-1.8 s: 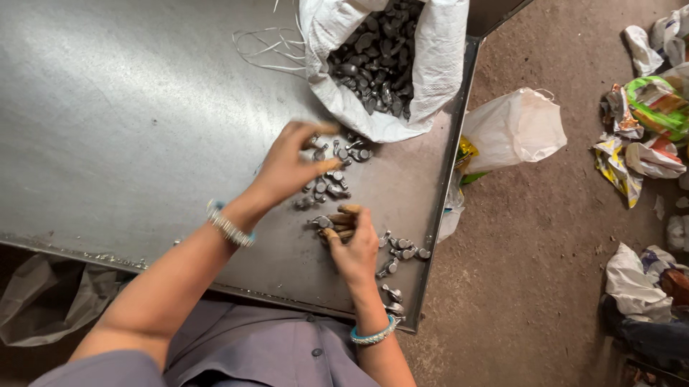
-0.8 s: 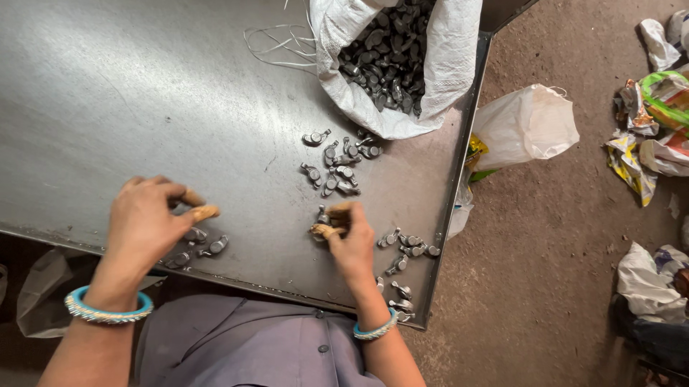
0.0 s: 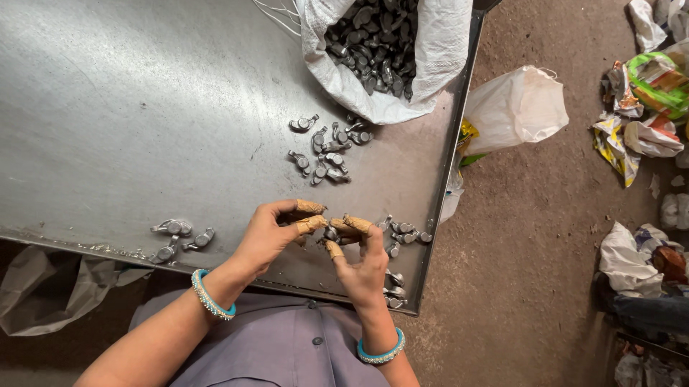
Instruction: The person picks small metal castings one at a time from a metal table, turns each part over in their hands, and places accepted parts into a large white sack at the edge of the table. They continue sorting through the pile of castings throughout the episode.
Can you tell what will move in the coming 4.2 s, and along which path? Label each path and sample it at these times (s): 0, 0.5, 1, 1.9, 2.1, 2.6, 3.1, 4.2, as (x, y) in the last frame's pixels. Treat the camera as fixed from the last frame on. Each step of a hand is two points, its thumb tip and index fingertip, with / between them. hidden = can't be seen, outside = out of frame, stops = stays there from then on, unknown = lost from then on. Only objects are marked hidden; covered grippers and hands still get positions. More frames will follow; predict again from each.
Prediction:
small metal casting: (332, 232) (253, 212) (185, 234) hidden hidden hidden hidden hidden
small metal casting: (320, 172) (320, 172) (324, 200) hidden hidden hidden hidden hidden
small metal casting: (337, 175) (337, 175) (337, 175) (330, 171) (334, 182) (346, 235) (344, 234) (303, 230)
small metal casting: hidden hidden hidden hidden hidden (339, 193) (339, 193) (350, 227)
left hand: (315, 222)/(321, 210) (267, 219)/(270, 206) (192, 225)/(173, 215) (318, 151)/(300, 121) (319, 166)/(311, 97) (328, 202)/(341, 160) (325, 244)/(324, 221) (329, 245)/(324, 224)
right hand: (329, 245)/(351, 222) (315, 217)/(334, 183) (327, 206)/(333, 186) (328, 183)/(333, 158) (333, 193)/(340, 174) (346, 237)/(348, 222) (355, 243)/(365, 226) (365, 230)/(369, 217)

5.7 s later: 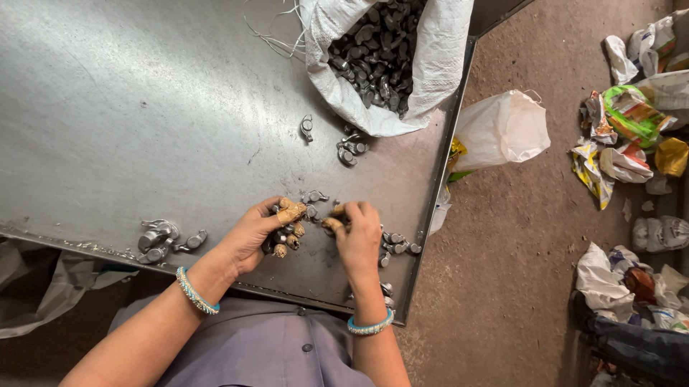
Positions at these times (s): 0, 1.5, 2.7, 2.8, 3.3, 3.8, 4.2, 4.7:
small metal casting: (317, 197) (326, 211) hidden hidden hidden hidden hidden hidden
small metal casting: hidden hidden (307, 212) (315, 216) (353, 183) (344, 149) hidden hidden
handful of metal castings: (280, 236) (277, 242) (256, 232) (256, 232) (315, 169) hidden hidden hidden
cluster of metal castings: (351, 148) (351, 148) (351, 148) (351, 148) (351, 148) (345, 146) (340, 145) (318, 205)
left hand: (298, 207)/(303, 207) (293, 215)/(303, 220) (267, 193)/(282, 213) (269, 194)/(284, 214) (326, 115)/(333, 137) (338, 127)/(321, 98) (335, 168)/(351, 105) (309, 224)/(328, 181)
right hand: (330, 220)/(340, 209) (332, 219)/(337, 198) (315, 218)/(317, 202) (321, 220)/(322, 205) (364, 181)/(363, 170) (342, 156)/(357, 145) (323, 145)/(342, 128) (323, 221)/(328, 205)

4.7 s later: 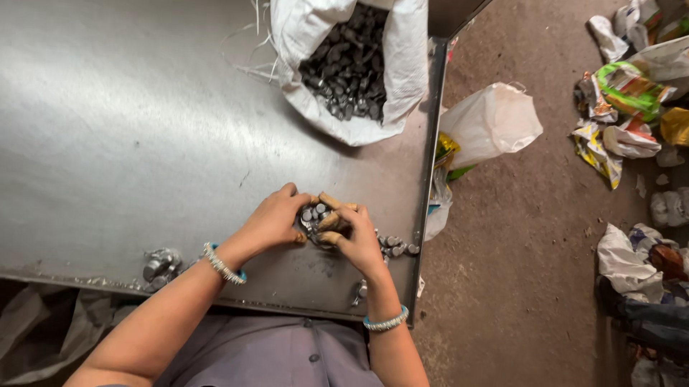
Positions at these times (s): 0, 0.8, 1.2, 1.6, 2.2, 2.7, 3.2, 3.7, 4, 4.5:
small metal casting: hidden (321, 260) (350, 254) (293, 269) hidden hidden hidden hidden hidden hidden
small metal casting: hidden hidden hidden hidden (323, 261) (349, 258) (285, 252) hidden hidden hidden
small metal casting: hidden hidden hidden hidden (327, 236) (327, 236) (324, 237) (353, 249) (306, 267) hidden
small metal casting: hidden hidden (323, 214) (323, 214) (323, 214) (323, 214) (323, 214) (323, 214) (323, 214) (329, 226)
handful of metal castings: hidden hidden hidden hidden (282, 257) (286, 263) (283, 257) (287, 254) (299, 264) (286, 250)
left hand: (309, 238)/(322, 194) (301, 257)/(306, 224) (301, 243)/(301, 221) (310, 235)/(318, 255) (298, 230)/(308, 235) (302, 233)/(313, 245) (293, 226)/(307, 238) (296, 225)/(311, 237) (305, 235)/(321, 245) (310, 250)/(310, 243)
right hand: (324, 234)/(327, 217) (327, 268)/(335, 255) (358, 257)/(346, 247) (342, 251)/(344, 233) (331, 271)/(334, 256) (358, 257)/(346, 250) (332, 249)/(333, 230) (364, 251)/(353, 242) (339, 243)/(335, 232) (340, 226)/(339, 212)

